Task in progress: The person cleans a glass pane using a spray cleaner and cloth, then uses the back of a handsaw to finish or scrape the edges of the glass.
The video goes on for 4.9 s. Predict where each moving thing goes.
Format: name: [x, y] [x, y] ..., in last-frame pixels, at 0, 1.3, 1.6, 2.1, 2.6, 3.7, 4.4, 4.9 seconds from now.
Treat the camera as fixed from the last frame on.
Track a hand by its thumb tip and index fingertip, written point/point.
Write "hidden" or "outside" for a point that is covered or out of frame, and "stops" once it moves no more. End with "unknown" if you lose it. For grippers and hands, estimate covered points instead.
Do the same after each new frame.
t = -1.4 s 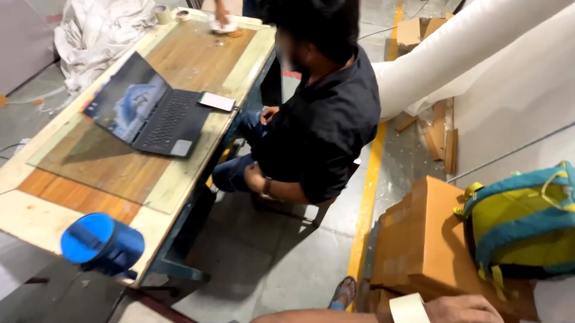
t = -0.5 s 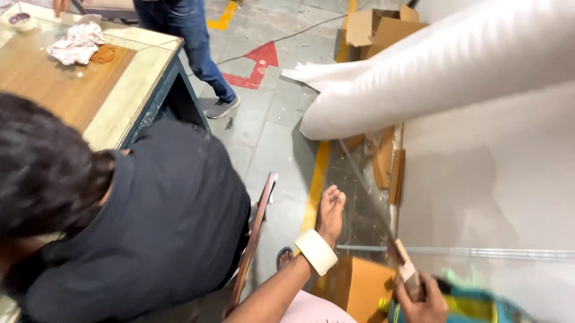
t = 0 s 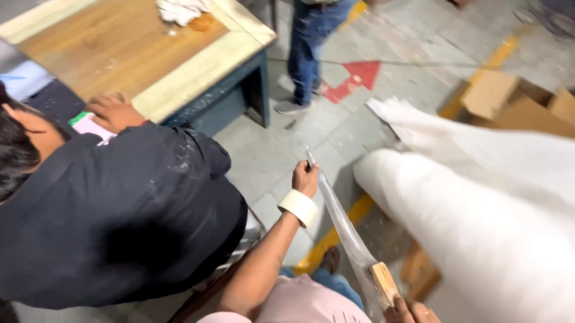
handsaw with wooden handle: [356, 247] [365, 69] [333, 41] [293, 27] [279, 13] [275, 12] [286, 18] [283, 12]
left hand: [319, 164]/[314, 166] [297, 51]/[294, 53] [266, 33]/[264, 36] [234, 44]/[236, 51] [227, 38]/[230, 43] [230, 45]/[232, 51] [229, 39]/[234, 44] [153, 6]/[142, 14]
right hand: [399, 299]/[400, 298] [400, 81]/[389, 59] [362, 46]/[350, 29] [311, 5]/outside outside outside outside unknown

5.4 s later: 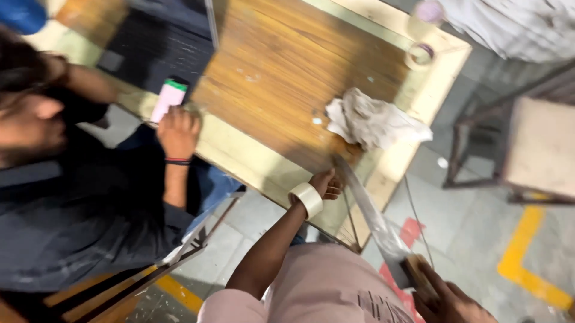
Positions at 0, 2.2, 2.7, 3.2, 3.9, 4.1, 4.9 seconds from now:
handsaw with wooden handle: [388, 242] hidden hidden [397, 258] [388, 245] [387, 228] [389, 235]
crumpled white cloth: [370, 121] [371, 106] [346, 96] [369, 58] stops
left hand: [334, 172]/[337, 179] [366, 146]/[361, 119] [348, 124]/[341, 102] [344, 156]/[341, 155] [353, 167]/[351, 170] [357, 156]/[354, 163] [355, 168]/[354, 164]

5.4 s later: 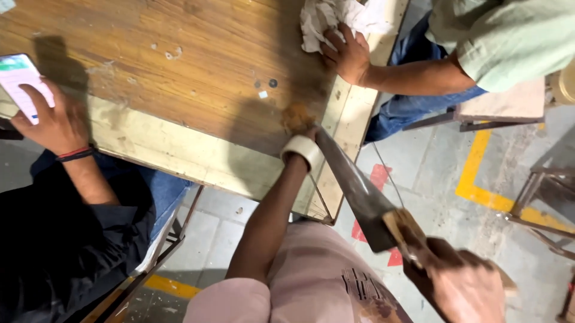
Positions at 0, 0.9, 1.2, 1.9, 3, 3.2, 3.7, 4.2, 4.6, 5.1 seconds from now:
handsaw with wooden handle: [368, 206] [369, 213] [358, 203] [364, 224] [348, 193] [347, 189] [350, 206] [351, 203] [358, 212] [363, 212]
left hand: [320, 136]/[314, 147] [319, 132]/[316, 138] [310, 123]/[307, 127] [310, 146]/[309, 145] [299, 123]/[299, 129] [298, 129]/[299, 123] [304, 131]/[302, 145] [302, 131]/[303, 149] [300, 149]/[300, 144] [303, 147]/[303, 156]
right hand: [416, 272]/[408, 238] [417, 270]/[406, 240] [411, 263]/[403, 235] [406, 283]/[396, 240] [396, 248]/[393, 222] [390, 251]/[389, 218] [407, 264]/[386, 226] [417, 256]/[400, 229] [420, 260]/[402, 222] [420, 279]/[405, 229]

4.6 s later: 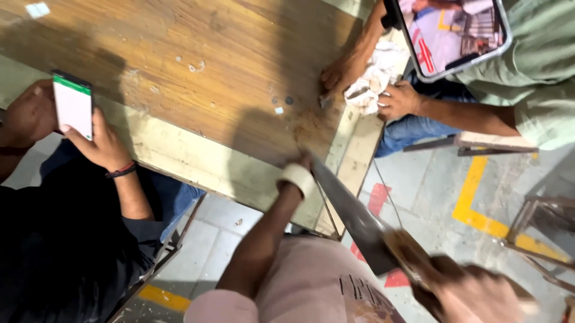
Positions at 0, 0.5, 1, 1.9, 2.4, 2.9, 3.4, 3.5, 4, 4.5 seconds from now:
handsaw with wooden handle: [367, 229] [372, 229] [366, 229] [371, 208] [365, 206] [355, 241] [350, 228] [345, 213] [340, 195] [333, 183]
left hand: [309, 162]/[309, 157] [313, 161]/[312, 169] [304, 160]/[306, 176] [322, 127]/[318, 141] [317, 130]/[306, 140] [308, 162]/[307, 163] [307, 156]/[308, 167] [305, 148]/[307, 161] [309, 134]/[307, 143] [300, 126]/[300, 128]
right hand: [431, 280]/[414, 241] [431, 300]/[417, 249] [436, 293]/[419, 246] [415, 266]/[412, 226] [400, 263]/[396, 216] [399, 303]/[391, 258] [390, 301]/[384, 249] [386, 288]/[380, 236] [373, 259]/[369, 216] [364, 248]/[357, 200]

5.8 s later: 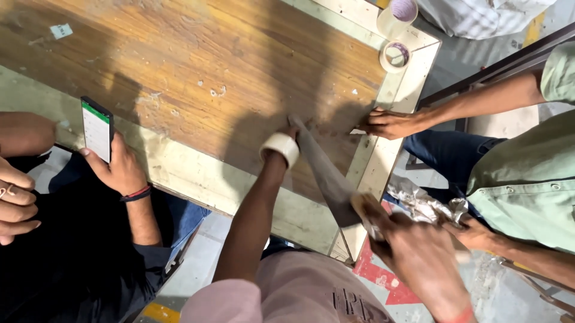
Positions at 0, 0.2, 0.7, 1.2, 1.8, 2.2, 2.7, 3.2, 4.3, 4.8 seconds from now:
handsaw with wooden handle: [337, 188] [367, 239] [369, 224] [364, 238] [372, 248] [371, 243] [366, 223] [371, 243] [375, 230] [389, 230]
left hand: [298, 130]/[297, 130] [314, 166]/[317, 178] [319, 148]/[323, 157] [315, 172]/[318, 185] [328, 172]/[330, 169] [329, 162]/[327, 168] [330, 151]/[328, 162] [328, 164]/[323, 176] [333, 155]/[331, 169] [332, 183]/[372, 193]
right hand: [377, 242]/[374, 203] [423, 296]/[408, 243] [421, 296]/[409, 251] [429, 316]/[418, 278] [415, 318]/[413, 271] [414, 310]/[414, 261] [408, 298]/[407, 253] [417, 312]/[415, 263] [420, 301]/[418, 254] [423, 293]/[421, 246]

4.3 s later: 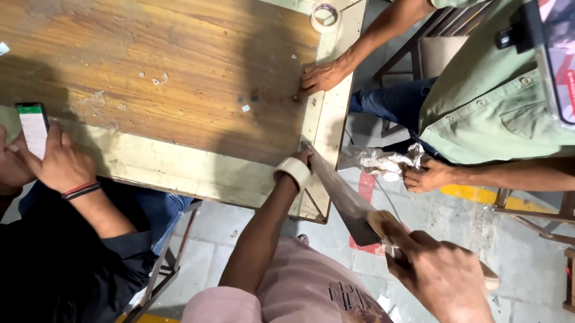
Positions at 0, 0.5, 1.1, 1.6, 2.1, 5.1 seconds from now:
handsaw with wooden handle: [353, 208] [352, 195] [354, 198] [355, 196] [343, 204] [350, 176]
left hand: [311, 147]/[312, 162] [298, 161]/[332, 163] [315, 189]/[345, 195] [287, 185]/[324, 198] [244, 146]/[280, 161] [314, 176]/[309, 185]
right hand: [387, 256]/[381, 214] [388, 248]/[382, 206] [388, 253]/[382, 212] [390, 251]/[386, 212] [388, 260]/[378, 225] [364, 213]/[367, 201]

